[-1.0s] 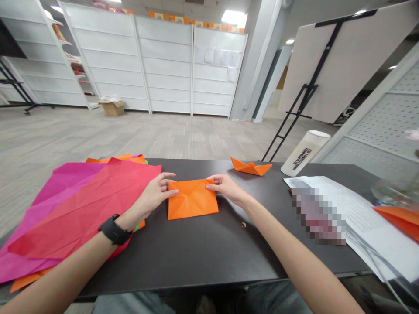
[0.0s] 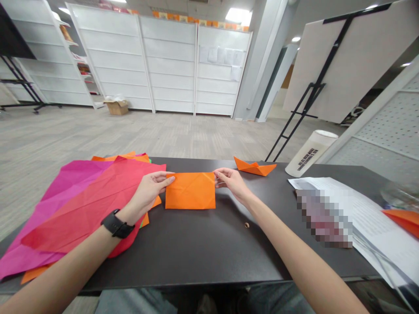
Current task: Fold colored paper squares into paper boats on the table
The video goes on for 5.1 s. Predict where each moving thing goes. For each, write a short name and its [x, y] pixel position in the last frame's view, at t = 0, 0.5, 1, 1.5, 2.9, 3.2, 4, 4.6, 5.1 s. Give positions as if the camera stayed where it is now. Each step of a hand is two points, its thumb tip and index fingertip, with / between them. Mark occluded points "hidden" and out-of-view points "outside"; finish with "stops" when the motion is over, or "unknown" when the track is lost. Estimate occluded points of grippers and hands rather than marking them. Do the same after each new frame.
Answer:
orange folded paper sheet: [191, 191] [195, 192] [195, 193] [194, 193] [198, 186] [197, 185] [200, 192] [196, 193] [196, 186]
left hand: [177, 178]/[175, 174] [178, 179]/[173, 175] [177, 181]/[169, 171] [177, 183]/[169, 171] [184, 184]/[180, 185] [178, 179]/[177, 183] [171, 190]/[173, 186] [190, 215]/[195, 204] [186, 201]/[189, 200]
right hand: [214, 172]/[212, 175] [207, 180]/[206, 181] [208, 182]/[207, 181] [207, 183]/[207, 182] [214, 173]/[214, 168] [217, 170]/[218, 169] [230, 183]/[220, 187] [203, 199]/[197, 185] [210, 213]/[203, 197]

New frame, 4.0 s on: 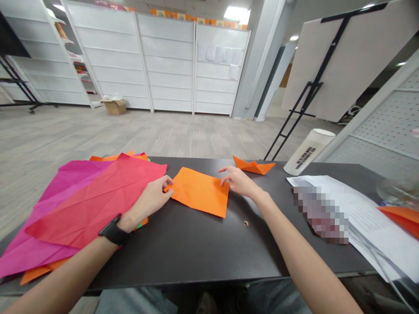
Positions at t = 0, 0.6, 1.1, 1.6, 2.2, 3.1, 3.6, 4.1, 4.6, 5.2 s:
orange folded paper sheet: [200, 191] [196, 192] [195, 185] [187, 188] [192, 193] [196, 194] stops
left hand: [170, 189]/[172, 186] [189, 214]/[195, 203] [185, 200]/[189, 199] [188, 213]/[194, 212] [191, 225]/[206, 213] [173, 203]/[182, 202] [188, 199]/[193, 198] [193, 217]/[202, 207] [195, 221]/[203, 208] [194, 212]/[203, 197]
right hand: [229, 182]/[220, 185] [202, 197]/[197, 184] [209, 211]/[203, 195] [211, 194]/[204, 186] [203, 207]/[191, 198] [212, 198]/[203, 193] [210, 201]/[205, 199] [211, 201]/[205, 197] [211, 204]/[204, 176] [210, 202]/[212, 206]

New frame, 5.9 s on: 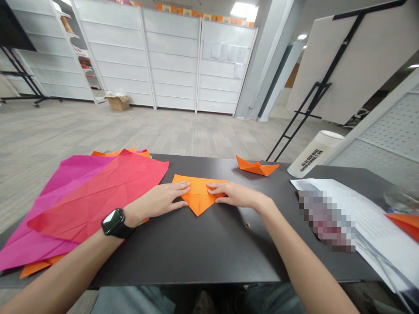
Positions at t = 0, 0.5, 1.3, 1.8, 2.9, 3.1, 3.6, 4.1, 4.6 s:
orange folded paper sheet: [198, 192] [199, 192] [203, 188] [201, 191] [204, 191] [203, 190] [203, 190] [202, 190] [203, 185]
left hand: [188, 205]/[193, 191] [180, 194]/[187, 190] [185, 183]/[182, 182] [178, 189]/[180, 182] [177, 191]/[185, 186] [178, 190]/[185, 186] [178, 195]/[190, 192] [182, 203]/[188, 194] [178, 187]/[184, 185]
right hand: [215, 204]/[205, 196] [215, 207]/[214, 194] [219, 183]/[219, 173] [223, 192]/[222, 186] [228, 192]/[231, 192] [230, 190]/[232, 190] [228, 191]/[214, 188] [229, 209]/[221, 193] [230, 188]/[223, 191]

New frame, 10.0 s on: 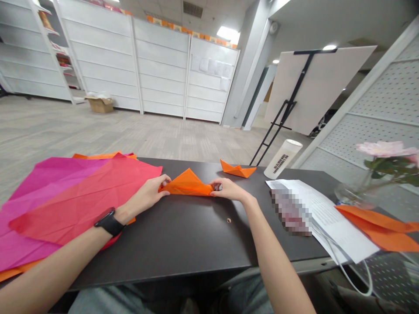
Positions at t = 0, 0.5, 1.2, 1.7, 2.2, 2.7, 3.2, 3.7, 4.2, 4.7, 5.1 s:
right hand: [212, 194]/[209, 188] [212, 192]/[209, 192] [207, 195]/[207, 187] [205, 190]/[205, 185] [206, 187]/[206, 183] [205, 192]/[205, 186] [208, 182]/[208, 178] [207, 180]/[207, 183] [208, 183]/[209, 183] [210, 182]/[212, 181] [210, 181]/[212, 180]

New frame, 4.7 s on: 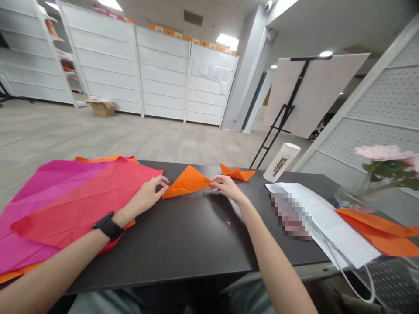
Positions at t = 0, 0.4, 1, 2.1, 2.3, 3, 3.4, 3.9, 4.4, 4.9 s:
left hand: [168, 186]/[169, 185] [168, 186]/[169, 185] [169, 188]/[169, 186] [171, 189]/[168, 184] [172, 190]/[168, 187] [170, 187]/[168, 187] [172, 187]/[168, 182] [171, 186]/[163, 178] [172, 185]/[170, 185] [173, 189]/[166, 187]

